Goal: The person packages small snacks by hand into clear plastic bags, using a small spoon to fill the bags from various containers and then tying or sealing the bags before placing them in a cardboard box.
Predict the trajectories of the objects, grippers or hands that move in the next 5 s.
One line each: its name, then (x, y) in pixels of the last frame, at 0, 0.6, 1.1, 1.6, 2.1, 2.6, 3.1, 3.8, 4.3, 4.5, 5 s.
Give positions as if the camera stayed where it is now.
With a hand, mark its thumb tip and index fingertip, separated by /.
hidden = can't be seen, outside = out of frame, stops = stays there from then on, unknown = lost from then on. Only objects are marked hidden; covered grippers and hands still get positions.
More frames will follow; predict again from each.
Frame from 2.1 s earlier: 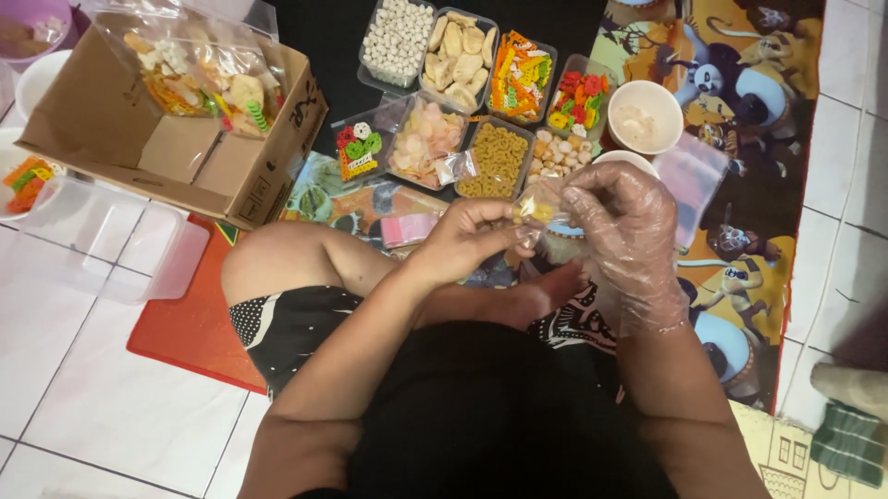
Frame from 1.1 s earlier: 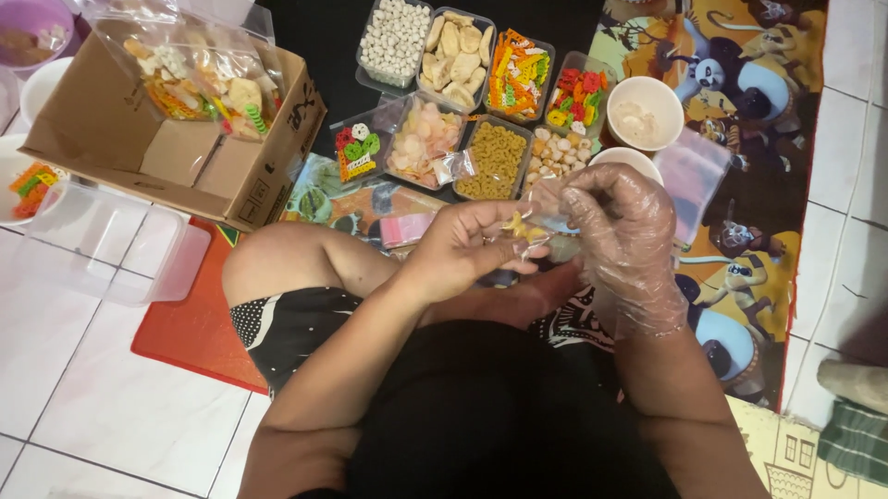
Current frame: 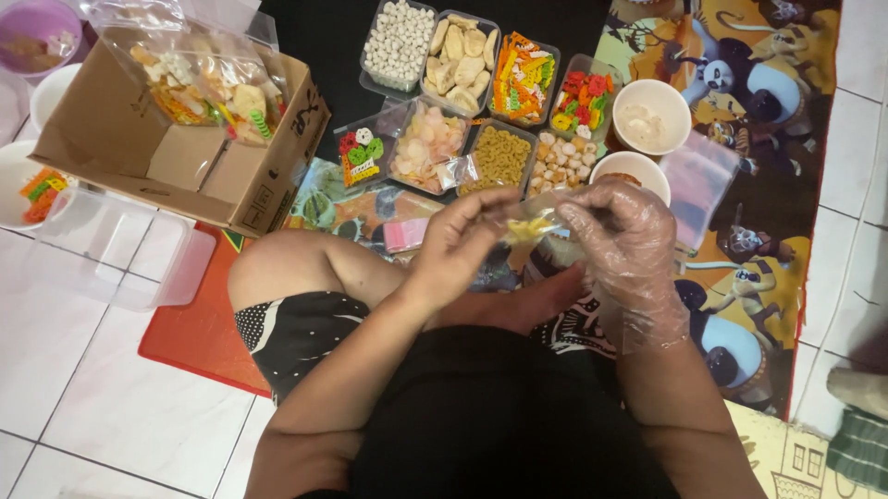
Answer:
small clear bag of yellow macaroni: (527, 225) (514, 223) (517, 229) (509, 230) (505, 228) (506, 231) (511, 222) (501, 220) (498, 222) (497, 223) (493, 227)
left hand: (505, 223)/(517, 191) (528, 250)/(522, 200) (520, 244)/(519, 215) (519, 247)/(508, 210) (502, 245)/(506, 214) (505, 247)/(509, 216) (497, 228)/(489, 178) (491, 214)/(496, 207) (498, 221)/(496, 222) (495, 220)/(493, 223) (487, 220)/(488, 225)
right hand: (563, 212)/(574, 208) (521, 224)/(530, 234) (528, 235)/(530, 232) (515, 240)/(514, 235) (513, 236)/(517, 245) (507, 237)/(511, 233) (521, 216)/(529, 221) (502, 226)/(511, 218) (496, 226)/(505, 221) (495, 228)/(504, 226) (501, 231)/(510, 232)

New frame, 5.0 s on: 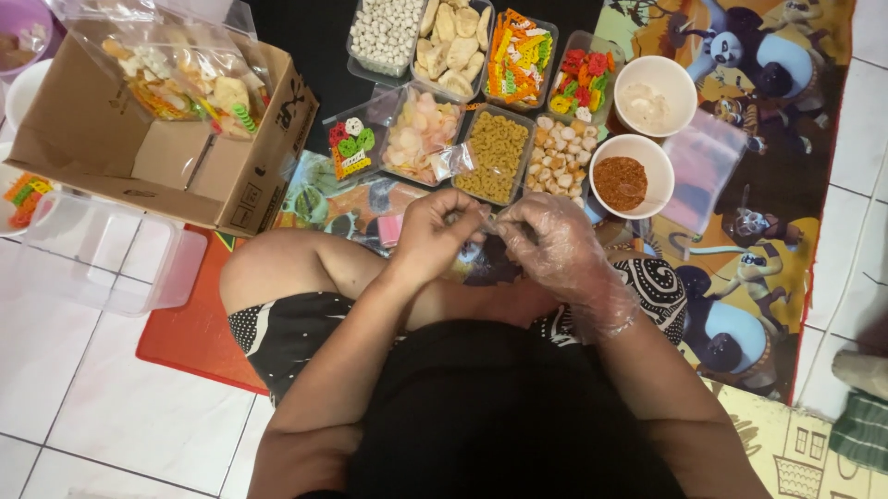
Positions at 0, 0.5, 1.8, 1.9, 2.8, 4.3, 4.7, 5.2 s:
small clear bag of yellow macaroni: (488, 222) (490, 222) (487, 223) (488, 222) (487, 239) (462, 227) stops
left hand: (482, 214)/(483, 219) (489, 221)/(487, 220) (484, 216)/(483, 214) (487, 221)/(487, 218) (503, 269)/(482, 225) (478, 236)/(469, 223) (480, 237)/(469, 227) (481, 241)/(469, 231)
right hand: (497, 226)/(506, 227) (499, 225)/(504, 229) (477, 231)/(490, 221) (486, 231)/(493, 224) (497, 245)/(496, 239) (514, 192)/(520, 195) (533, 161)/(530, 164) (522, 189)/(528, 192)

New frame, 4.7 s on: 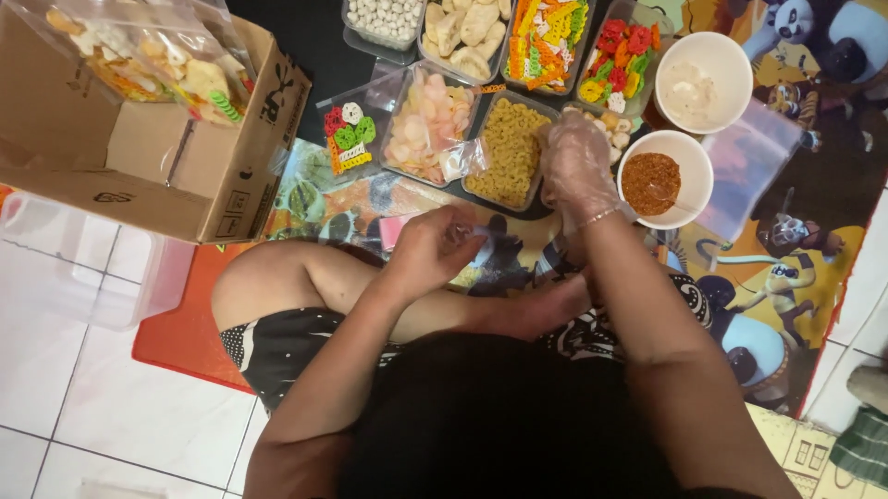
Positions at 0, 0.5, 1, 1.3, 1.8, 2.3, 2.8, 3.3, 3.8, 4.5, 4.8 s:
small clear bag of yellow macaroni: (462, 233) (463, 237) (462, 237) (467, 234) (506, 182) (525, 174) (533, 176) (541, 201) (541, 207) (523, 228) (522, 225)
left hand: (484, 245)/(472, 231) (486, 248)/(472, 233) (489, 251)/(474, 235) (488, 248)/(475, 232) (518, 194)/(498, 186) (533, 191)/(516, 176) (542, 182)/(533, 168) (547, 218)/(542, 197) (526, 246)/(535, 201) (516, 250)/(521, 244) (516, 248)/(526, 229)
right hand: (553, 140)/(549, 141) (537, 165)/(544, 166) (527, 164)/(536, 164) (532, 167)/(532, 175) (569, 161)/(563, 162) (548, 165)/(550, 168) (567, 173)/(565, 169) (545, 209)/(557, 186) (572, 189)/(573, 187) (562, 214)/(567, 199) (562, 216)/(562, 199)

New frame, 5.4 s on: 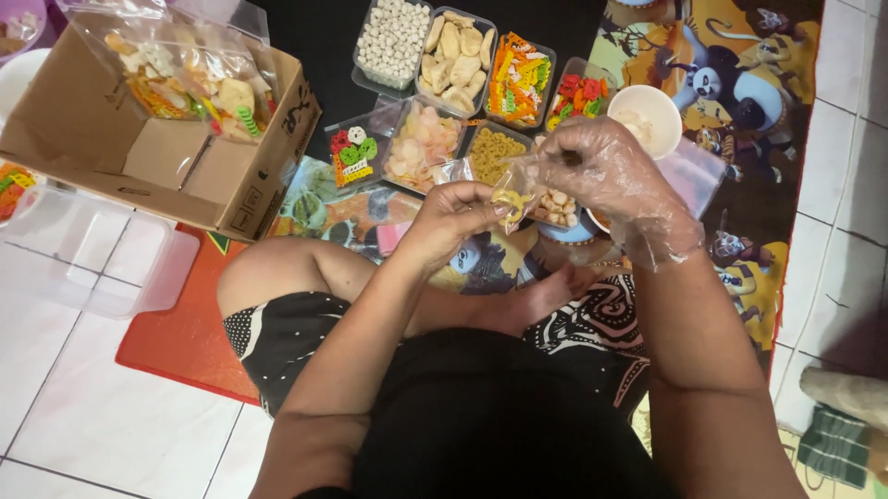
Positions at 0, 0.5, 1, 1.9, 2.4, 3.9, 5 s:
small clear bag of yellow macaroni: (513, 198) (514, 214) (510, 223) (497, 210) (490, 214) (472, 211) (463, 192)
left hand: (501, 211)/(502, 196) (507, 219)/(509, 184) (505, 208)/(513, 194) (498, 197)/(497, 193) (496, 202)/(490, 195) (462, 198)/(462, 207) (442, 203)/(447, 204)
right hand: (540, 176)/(542, 172) (535, 193)/(547, 189) (536, 204)/(537, 199) (517, 211)/(520, 196) (507, 213)/(508, 206) (477, 216)/(481, 214) (477, 189)/(493, 193)

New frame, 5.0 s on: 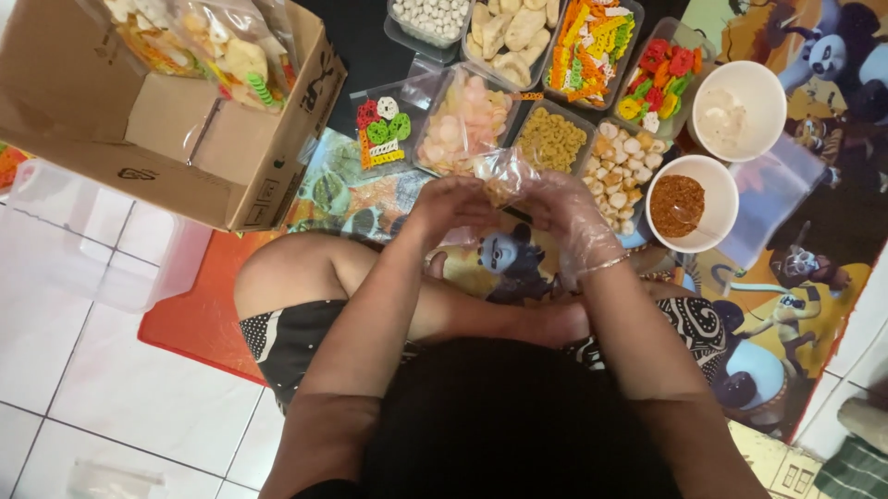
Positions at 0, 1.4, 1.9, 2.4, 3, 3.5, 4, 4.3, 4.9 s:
small clear bag of yellow macaroni: (505, 177) (502, 174) (510, 176) (559, 167) (597, 180) (526, 191) stops
pink pack of small plastic bags: (433, 233) (433, 233) (433, 233) (433, 233) (433, 233) (469, 229) (488, 223) stops
left hand: (478, 186)/(483, 184) (398, 142)/(395, 150) (400, 155)/(402, 166) (424, 171)/(417, 179) (423, 228)/(419, 209) (468, 249)/(456, 214) (476, 245)/(468, 205) stops
right hand: (523, 181)/(542, 188) (503, 170)/(507, 177) (509, 168)/(506, 186) (572, 155)/(572, 152) (603, 175)/(596, 173) (536, 213)/(539, 205) (492, 216)/(495, 205) (498, 210)/(504, 204) (492, 217)/(493, 211)

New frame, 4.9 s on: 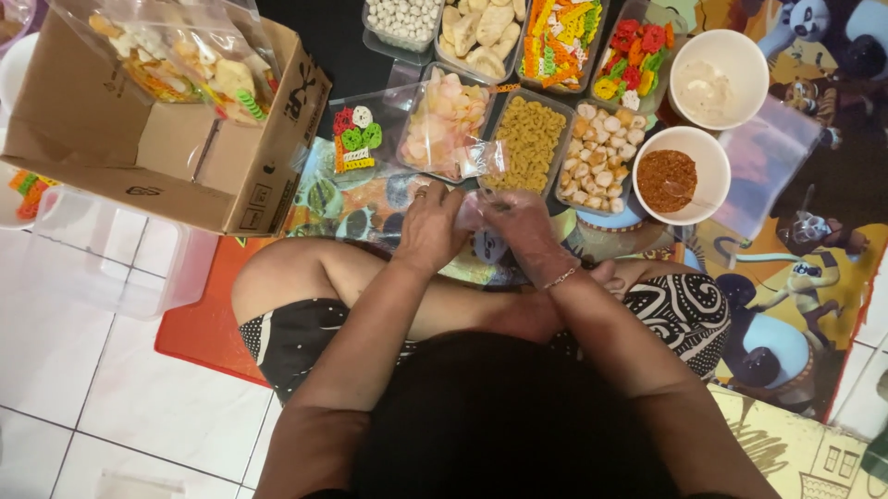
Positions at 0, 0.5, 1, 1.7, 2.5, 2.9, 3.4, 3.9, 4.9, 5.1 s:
small empty clear bag: hidden hidden hidden hidden hidden hidden hidden (481, 205) (492, 198) (497, 212)
left hand: (466, 234)/(461, 199) (467, 233)/(461, 198) (468, 236)/(461, 198) (468, 232)/(458, 199) (468, 232)/(457, 201) (470, 233)/(458, 203) (468, 230)/(456, 204) (467, 231)/(456, 204) (464, 223)/(457, 203) (491, 209)/(488, 183)
right hand: (478, 207)/(482, 202) (481, 206)/(481, 200) (486, 204)/(487, 202) (477, 211)/(484, 204) (469, 212)/(475, 210) (489, 208)/(489, 209) (485, 199)/(489, 201) (477, 197)/(482, 194) (514, 188)/(527, 201) (499, 226)/(506, 223)

